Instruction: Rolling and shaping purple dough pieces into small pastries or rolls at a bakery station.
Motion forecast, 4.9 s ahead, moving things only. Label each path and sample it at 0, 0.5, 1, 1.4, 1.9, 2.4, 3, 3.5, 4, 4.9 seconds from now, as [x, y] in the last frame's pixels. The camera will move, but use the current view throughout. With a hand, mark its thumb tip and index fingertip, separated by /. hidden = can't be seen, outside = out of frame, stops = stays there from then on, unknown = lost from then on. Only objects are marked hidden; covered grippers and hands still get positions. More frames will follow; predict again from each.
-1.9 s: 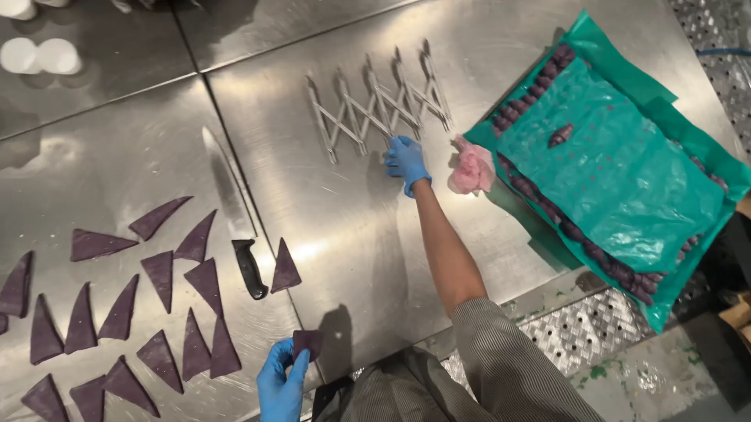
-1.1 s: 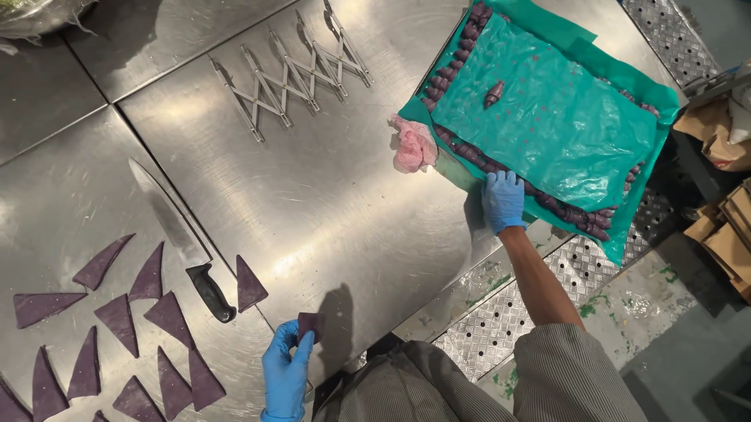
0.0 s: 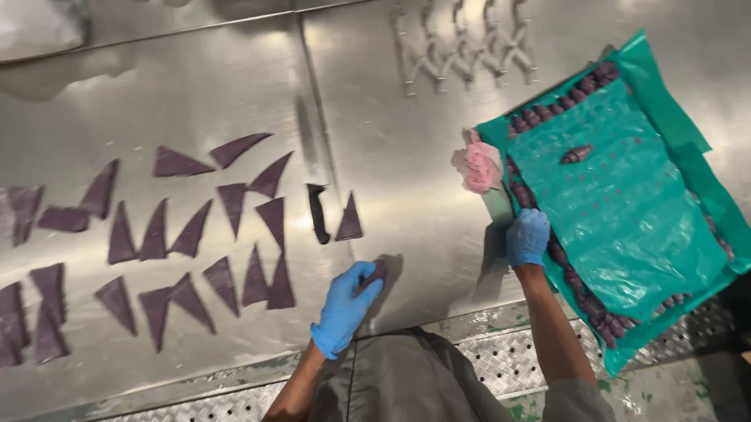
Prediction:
pastry tray covered in green plastic: [616, 205] [595, 217] [510, 194] stops
purple dough piece: [375, 273] [364, 246] [342, 248] [298, 273] [281, 262] [276, 291] [296, 297] [264, 292] [208, 324] [257, 299]
purple dough piece: hidden hidden hidden hidden hidden hidden [356, 244] [371, 221] [253, 183] [253, 183]
purple dough piece: [349, 222] [349, 222] [400, 198] [390, 179] [232, 150] stops
left hand: [380, 284]/[375, 273] [367, 254]/[367, 242] [344, 255]/[340, 244] [303, 281]/[296, 270] [286, 276]/[270, 262] [275, 306]/[268, 292] [270, 300]/[272, 287] [236, 296]/[247, 280] [205, 338]/[183, 318] [239, 310]/[239, 286]
right hand: [522, 217]/[522, 218] [496, 230]/[503, 230] [400, 204]/[426, 192] [380, 182]/[386, 173] [302, 261]/[295, 241] [300, 296]/[297, 274] [332, 277]/[320, 274] [360, 245]/[343, 244] [335, 203]/[337, 189] [294, 223]/[310, 203]

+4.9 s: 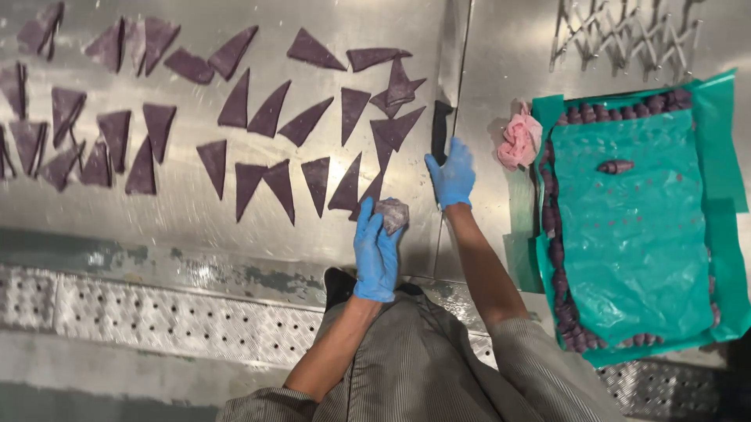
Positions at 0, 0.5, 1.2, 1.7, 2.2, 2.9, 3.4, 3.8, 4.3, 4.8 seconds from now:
purple dough piece: [392, 215] [362, 224] [353, 228] [351, 214] [350, 207] [355, 199] [343, 206] [341, 217] stops
left hand: [376, 219]/[371, 197] [349, 235]/[341, 223] [343, 243]/[325, 231] [373, 265]/[354, 230] [381, 262]/[359, 224] [384, 259]/[365, 223] [318, 237]/[329, 224] [319, 244]/[323, 239] [325, 243]/[327, 239] [331, 233]/[331, 226]
right hand: [427, 156]/[453, 141] [380, 209]/[366, 209] [364, 211]/[362, 201] [357, 198]/[353, 187] [350, 164]/[344, 161] [356, 133]/[352, 128] [368, 240]/[358, 229] [362, 245]/[350, 233] [352, 245]/[351, 236] [357, 239]/[355, 230]

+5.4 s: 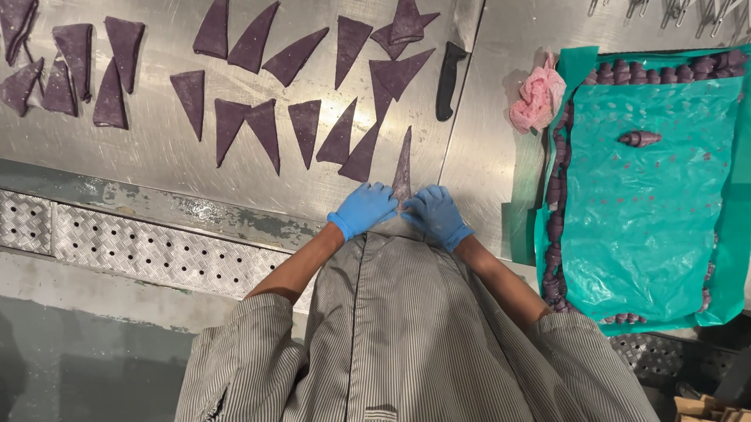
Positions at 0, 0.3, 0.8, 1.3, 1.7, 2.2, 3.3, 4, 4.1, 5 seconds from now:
purple dough piece: [402, 182] [401, 178] [403, 175] [404, 174] [405, 171] [405, 167] [406, 160] [416, 155] [423, 158] [515, 164]
left hand: [394, 213]/[390, 204] [391, 205]/[389, 199] [396, 199]/[396, 188] [389, 200]/[399, 189] [397, 198]/[403, 184] [399, 188]/[401, 170] [402, 177]/[411, 150] [405, 155]/[414, 145] [414, 159]/[425, 145] [501, 160]/[517, 163]
right hand: [405, 215]/[407, 203] [406, 207]/[410, 199] [408, 212]/[408, 201] [407, 207]/[406, 191] [406, 202]/[404, 187] [408, 189]/[409, 175] [410, 177]/[411, 160] [424, 164]/[425, 125] [431, 168]/[433, 129] [515, 168]/[497, 157]

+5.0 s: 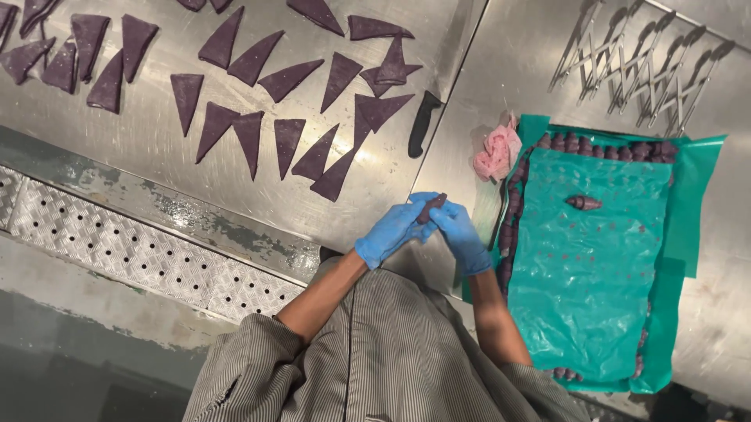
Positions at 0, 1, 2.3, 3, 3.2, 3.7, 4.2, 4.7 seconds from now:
purple dough piece: [432, 207] [467, 206] [401, 141] stops
purple dough piece: [392, 66] [412, 102] [360, 207] [298, 194] [309, 200] [335, 218] [342, 215] [341, 207]
purple dough piece: hidden hidden [356, 207] [413, 232] [401, 227] stops
left hand: [419, 201]/[436, 207] [415, 103]/[414, 78] [350, 196]/[360, 193] [265, 180]/[279, 171] [279, 187]/[291, 184] [311, 215]/[318, 210] [313, 239]/[320, 238] [345, 262]/[339, 223]
right hand: [431, 211]/[419, 199] [458, 209]/[453, 217] [365, 211]/[370, 210] [429, 243]/[430, 231] [382, 247]/[395, 240] [324, 214]/[324, 201] [333, 199]/[327, 201] [332, 190]/[328, 191]

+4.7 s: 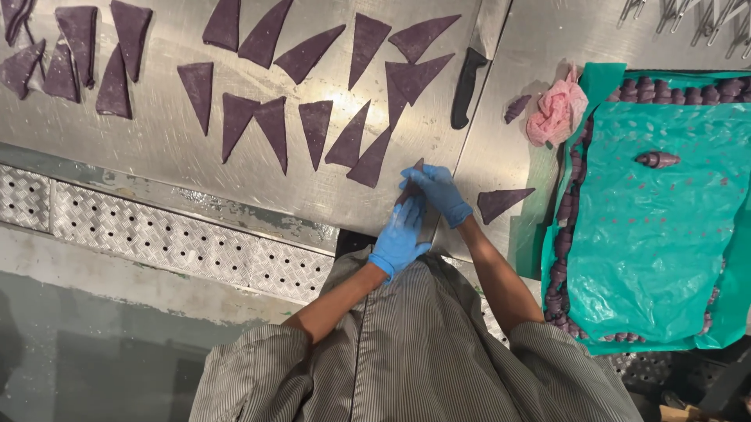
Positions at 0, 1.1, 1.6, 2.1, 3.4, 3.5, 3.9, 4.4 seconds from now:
left hand: [431, 246]/[420, 207] [395, 203]/[399, 196] [394, 207]/[395, 201] [415, 203]/[407, 195] [402, 217]/[410, 202] [407, 218]/[411, 202] [416, 213]/[408, 205] [415, 205]/[411, 202]
right hand: [412, 174]/[405, 175] [433, 220]/[430, 202] [437, 215]/[429, 203] [429, 206]/[432, 197] [434, 220]/[430, 204] [430, 221]/[428, 202] [425, 212]/[429, 200] [424, 213]/[429, 196]

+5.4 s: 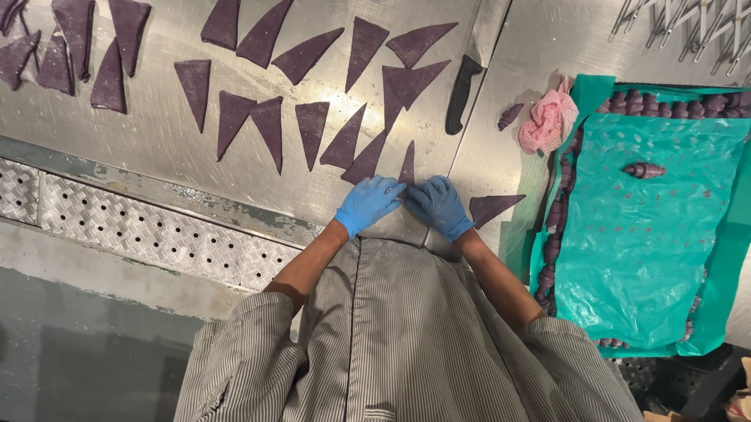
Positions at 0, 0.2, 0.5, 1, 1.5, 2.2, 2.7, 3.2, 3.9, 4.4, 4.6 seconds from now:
purple dough piece: [407, 176] [405, 176] [407, 175] [405, 174] [404, 176] [413, 174] [414, 155] [434, 155] [470, 180] [500, 188] [556, 167]
purple dough piece: [493, 207] [493, 207] [493, 207] [493, 207] [493, 207] [493, 207] [493, 207] [493, 207] [493, 207] [493, 207] [488, 223]
left hand: [400, 203]/[402, 184] [399, 200]/[400, 186] [400, 198]/[401, 182] [401, 193]/[402, 176] [404, 191]/[403, 170] [404, 182]/[419, 160] [405, 155]/[412, 145] [421, 168]/[430, 147] [455, 179]/[473, 164] [472, 185]/[476, 172] [453, 194]/[461, 198]
right hand: [408, 202]/[409, 188] [408, 201]/[408, 186] [408, 201]/[407, 184] [406, 196]/[407, 178] [407, 193]/[408, 172] [409, 182]/[414, 168] [428, 164]/[432, 130] [445, 168]/[460, 127] [480, 189]/[510, 149] [495, 199]/[493, 192] [556, 168]/[551, 174]

